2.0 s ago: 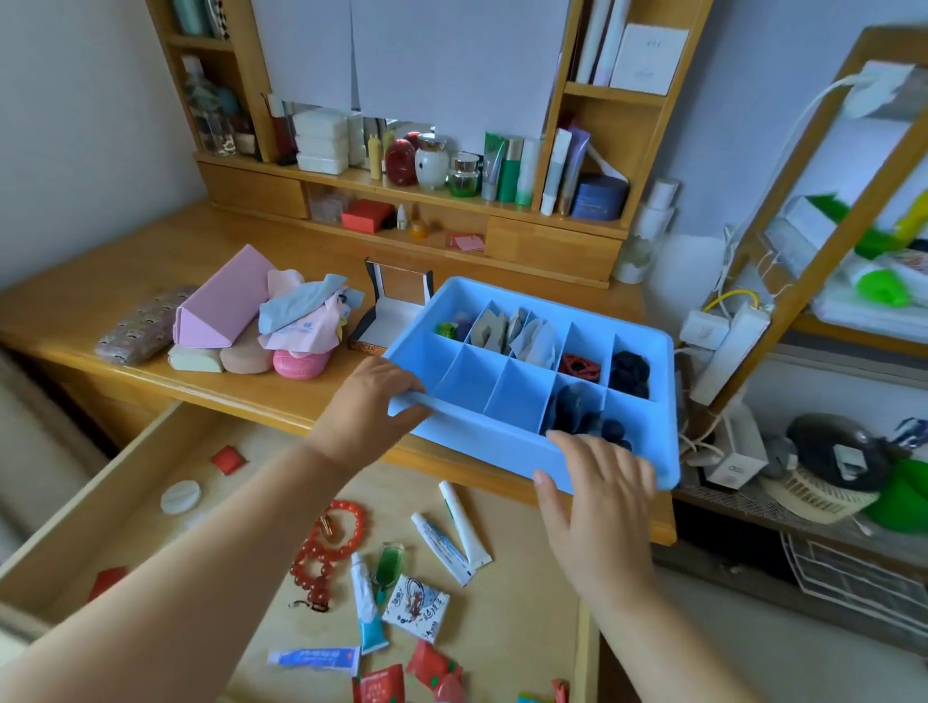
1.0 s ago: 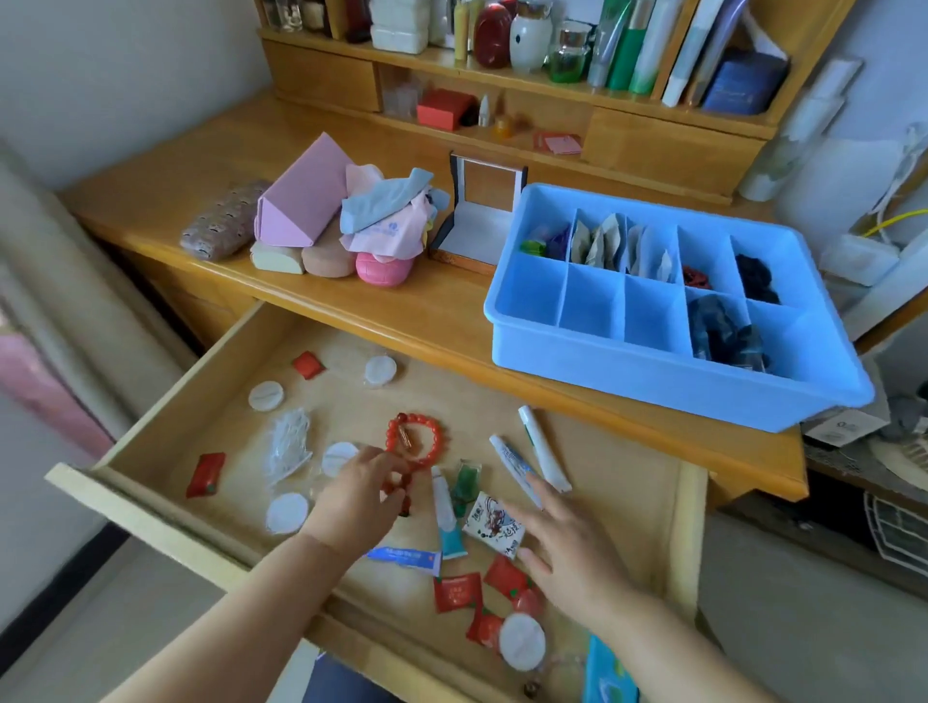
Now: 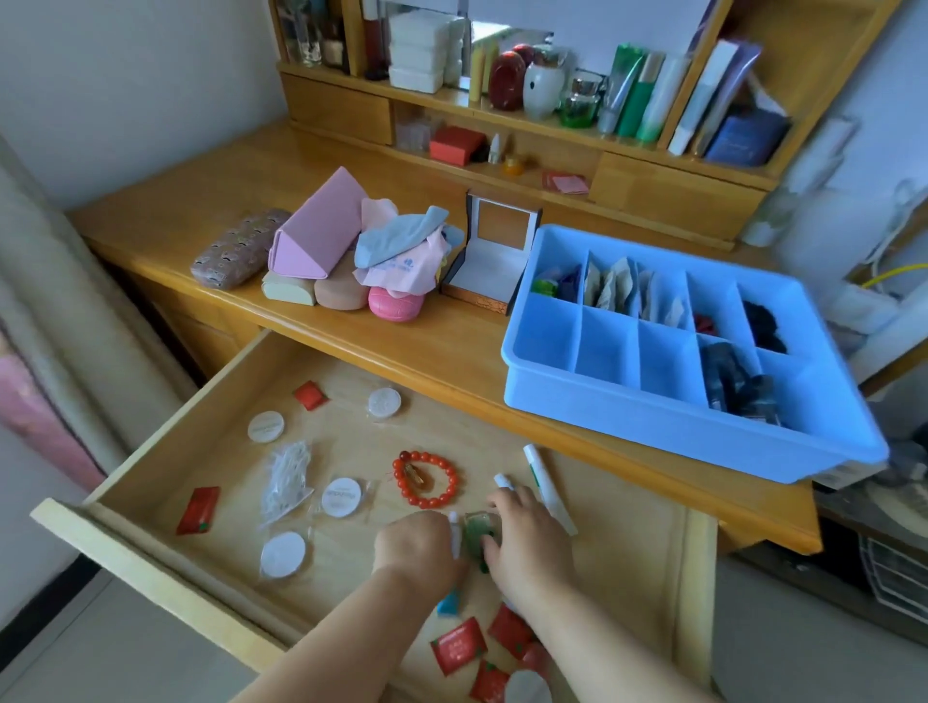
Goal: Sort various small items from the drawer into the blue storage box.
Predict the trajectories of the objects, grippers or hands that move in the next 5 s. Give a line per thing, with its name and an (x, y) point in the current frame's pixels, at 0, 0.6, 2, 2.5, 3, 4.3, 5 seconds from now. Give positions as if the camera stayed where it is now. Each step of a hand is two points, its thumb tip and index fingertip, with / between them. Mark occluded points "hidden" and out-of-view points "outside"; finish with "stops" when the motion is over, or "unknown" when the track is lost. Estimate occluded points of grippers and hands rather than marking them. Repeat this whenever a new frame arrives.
white tube with teal end: (454, 558) (722, 366) hidden hidden hidden hidden hidden
white tube with green mark: (548, 488) (548, 488) (548, 488) (541, 490) (701, 365) (675, 382) (675, 382)
white tube with blue print: (505, 484) (505, 484) (505, 484) (505, 484) (505, 484) (687, 345) hidden
left hand: (454, 531)/(441, 551) (461, 532)/(453, 541) (456, 529)/(447, 546) (440, 531)/(451, 522) (444, 533)/(456, 526) (437, 530)/(450, 524) (433, 538)/(446, 530)
right hand: (484, 524)/(484, 498) (717, 379)/(725, 368) (652, 383)/(655, 359) (556, 504)/(566, 503) (686, 414)/(708, 337) (715, 338)/(697, 334) (480, 544)/(492, 512)

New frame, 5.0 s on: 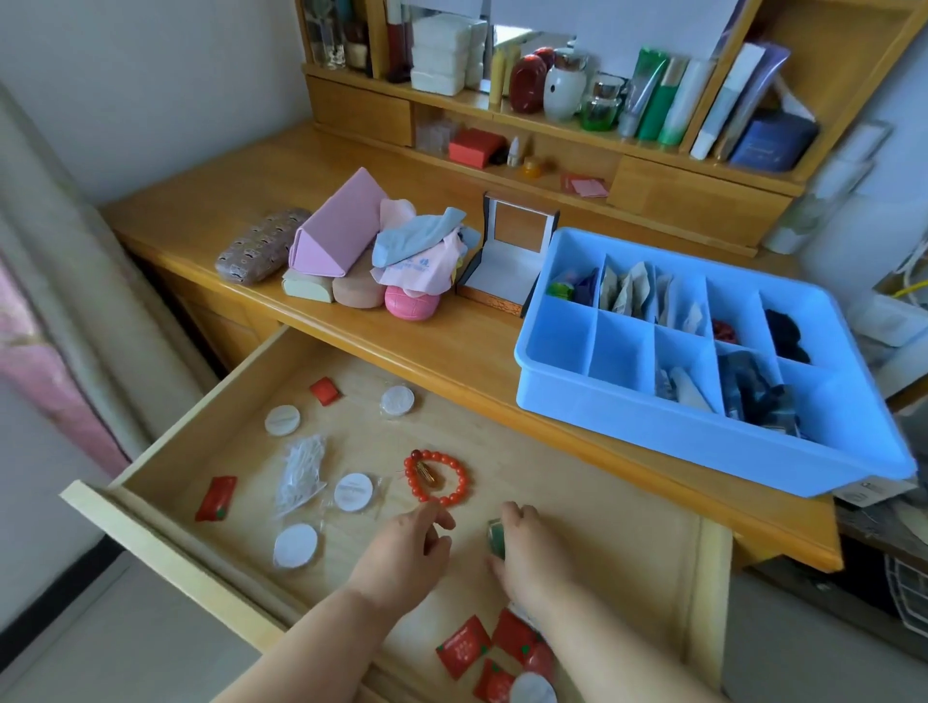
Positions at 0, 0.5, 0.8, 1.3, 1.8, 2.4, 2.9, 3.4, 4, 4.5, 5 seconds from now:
small green bottle: (497, 538) (717, 359) (668, 378) stops
round white wrapped pad: (532, 690) (532, 690) (532, 690) outside (540, 651) (645, 330) hidden hidden hidden hidden hidden
red candy packet: (515, 635) (515, 635) (515, 635) (512, 622) (508, 610) (504, 605) (504, 605) (523, 592) (667, 325) (637, 355) (614, 380)
red candy packet: (464, 646) (464, 646) (464, 646) (480, 647) (497, 647) (499, 649) (499, 649) (499, 649) (499, 649) (499, 649) (505, 657)
left hand: (439, 537)/(452, 530) (446, 530)/(460, 525) (441, 532)/(455, 526) (518, 685)/(526, 652) (485, 629)/(495, 623) (464, 555)/(481, 549) (462, 570)/(467, 556) (517, 593)/(514, 596) (477, 534)/(487, 527) (459, 549)/(471, 539) (499, 643)/(496, 621)
right hand: (486, 545)/(500, 514) (689, 359)/(703, 324) (664, 339)/(666, 375) outside/(543, 663) (547, 664)/(543, 604) (686, 301)/(657, 299) (609, 342)/(616, 339) (588, 505)/(581, 508) (682, 314)/(675, 329) (608, 364)/(605, 377) (661, 369)/(647, 368)

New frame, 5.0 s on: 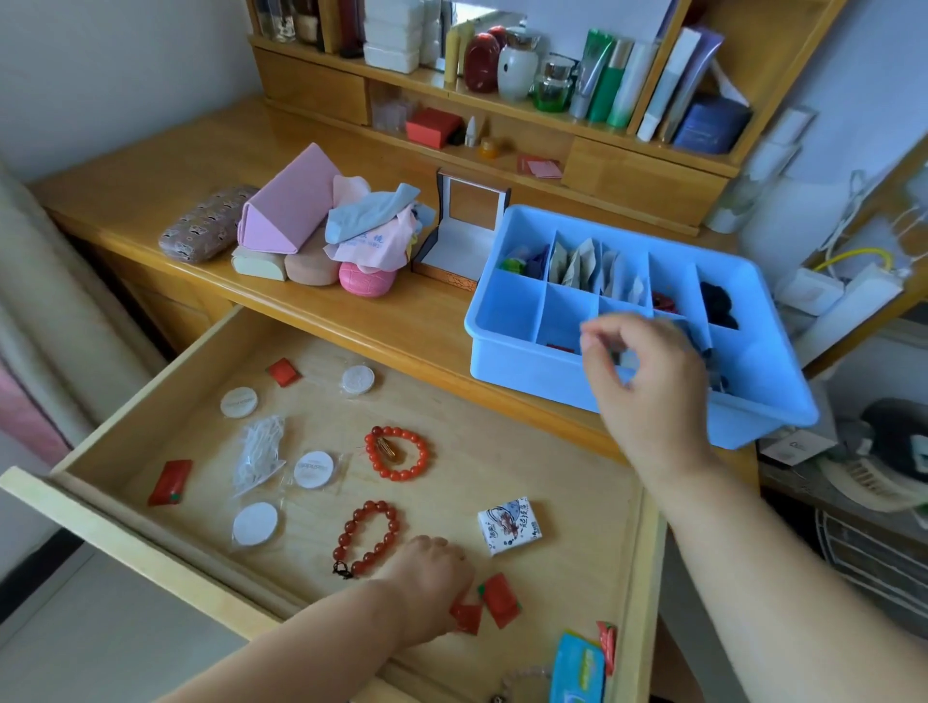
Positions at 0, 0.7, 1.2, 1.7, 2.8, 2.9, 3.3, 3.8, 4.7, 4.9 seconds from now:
round white wrapped pad: (313, 468) (313, 468) (313, 468) (313, 468) (313, 468) (319, 470) (343, 477) (546, 342) (552, 341) (555, 342)
red candy packet: (561, 348) (561, 348) (561, 348) (561, 348) (565, 440) (522, 565) (481, 661) hidden hidden hidden
red candy packet: (465, 616) (538, 409) (581, 424) hidden (486, 628) stops
left hand: (459, 603)/(457, 583) (456, 511)/(456, 511) (463, 555)/(473, 544) (461, 538)/(468, 513) (326, 495)/(335, 476) (306, 488)/(320, 450) (347, 471)/(339, 472) (381, 477)/(384, 456) (293, 512)/(286, 475) (286, 512)/(267, 473)
right hand: (597, 331)/(585, 331) (530, 408)/(531, 408) (568, 415)/(563, 407) (551, 429)/(535, 418) (539, 444)/(548, 436) (496, 576)/(499, 572) (466, 537)/(462, 521) (557, 346)/(551, 324) (553, 349)/(553, 343) (569, 344)/(561, 349)

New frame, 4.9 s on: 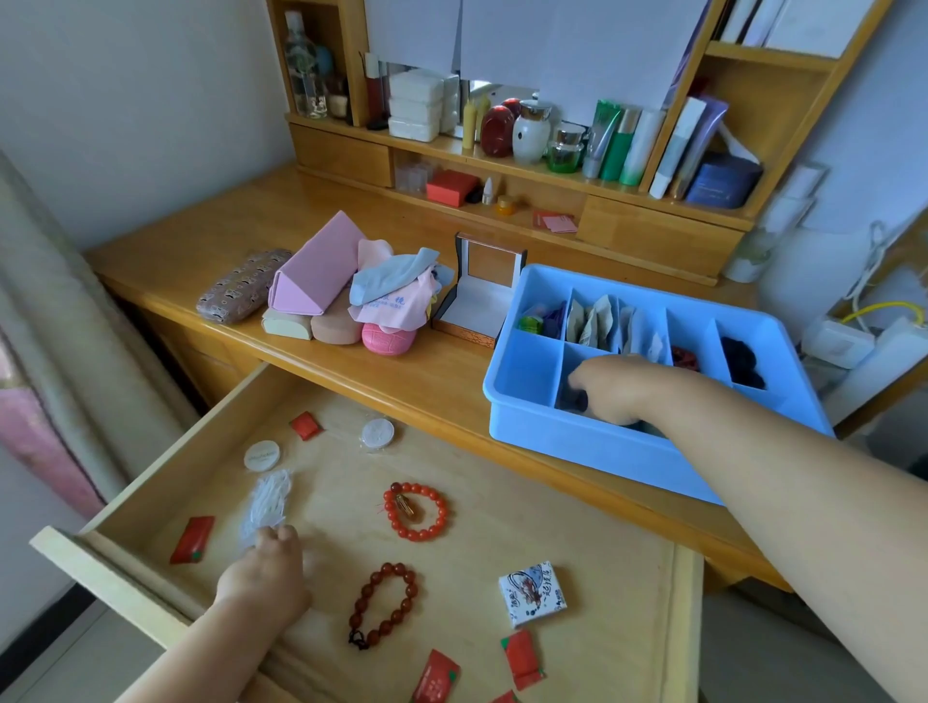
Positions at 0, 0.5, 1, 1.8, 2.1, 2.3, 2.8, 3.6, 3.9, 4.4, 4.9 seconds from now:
round white wrapped pad: hidden hidden (519, 442) (577, 409) (577, 409) (577, 409) (577, 409) hidden hidden hidden hidden
round white wrapped pad: (377, 433) (377, 433) (377, 433) (378, 432) (379, 438) (396, 456) (612, 361) (577, 392) (577, 398) (577, 407) (577, 407)
round white wrapped pad: (261, 455) (261, 455) (261, 455) (261, 455) (261, 455) (261, 455) (261, 455) (265, 453) (266, 453) (381, 445) (611, 363)
left hand: (303, 573)/(286, 530) (337, 572)/(318, 568) (495, 451)/(503, 452) (379, 438)/(368, 411) (379, 443)/(372, 442) (392, 462)/(397, 461) (418, 523)/(425, 511) (287, 457)/(300, 447) (256, 460)/(259, 456) (376, 452)/(371, 457) (405, 526)/(419, 510)
right hand: (588, 404)/(581, 408) (568, 385)/(558, 382) (529, 442)/(519, 438) (578, 400)/(564, 383) (578, 379)/(574, 358) (563, 398)/(559, 396) (629, 345)/(626, 339) (573, 399)/(580, 403) (568, 395)/(555, 378) (479, 469)/(472, 455) (627, 347)/(618, 348)

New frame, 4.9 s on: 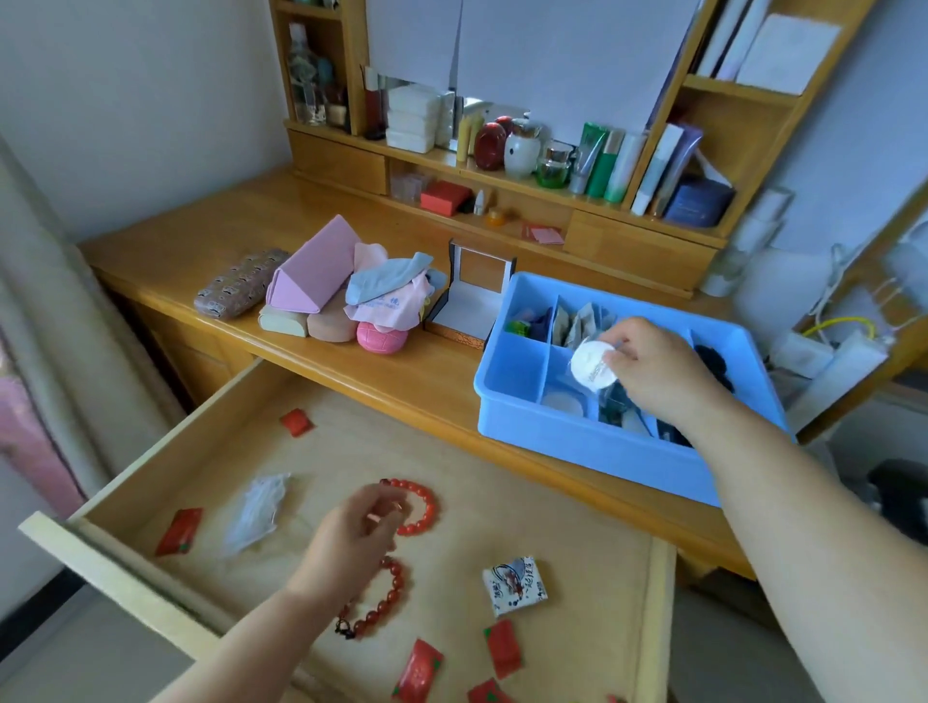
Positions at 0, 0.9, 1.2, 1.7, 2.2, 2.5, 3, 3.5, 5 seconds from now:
white patterned square packet: (515, 586) (515, 586) (515, 586) (515, 586) (515, 586) (521, 581) (530, 526) (575, 364) (571, 363)
round white wrapped pad: (593, 364) (564, 403) stops
red candy packet: (419, 671) (440, 675) (501, 547) (595, 347) (563, 366) (595, 351) (596, 477) (622, 492) (575, 380)
red candy packet: (503, 648) (503, 648) (503, 648) (503, 648) (503, 648) (503, 648) (503, 648) (503, 648) (524, 670)
left hand: (394, 516)/(409, 500) (430, 664)/(435, 654) (502, 558)/(490, 556) (410, 553)/(423, 542) (409, 561)/(424, 545) (520, 568)/(516, 528) (535, 538)/(559, 480) (575, 361)/(577, 353) (527, 670)/(522, 659)
right hand: (608, 349)/(600, 350) (570, 456)/(564, 441) (510, 539)/(506, 533) (600, 342)/(601, 332) (568, 350)/(566, 352) (616, 346)/(618, 345) (615, 477)/(620, 480) (644, 492)/(657, 494) (591, 570)/(580, 555)

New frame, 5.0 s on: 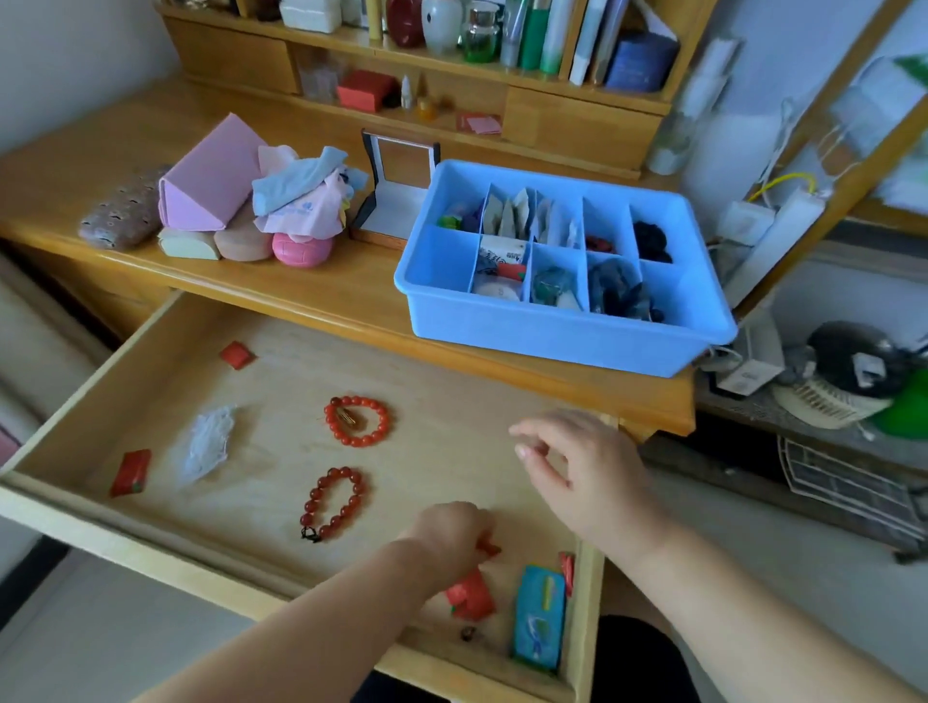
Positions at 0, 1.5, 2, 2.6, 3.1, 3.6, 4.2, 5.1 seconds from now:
bunch of red candy packets: hidden hidden (445, 495) (391, 473) (419, 485) (417, 482) (430, 464) (566, 300)
left hand: (486, 544)/(483, 536) (422, 528)/(453, 537) (398, 449)/(427, 427) (155, 447)/(143, 406) (143, 443)/(152, 437) (228, 362)/(232, 345) (420, 434)/(437, 352) (533, 271)/(538, 266)
right hand: (524, 444)/(514, 433) (558, 552)/(556, 538) (431, 466)/(398, 474) (408, 409)/(385, 471) (398, 455)/(390, 473) (390, 463)/(384, 472) (409, 415)/(405, 434) (540, 282)/(538, 284)

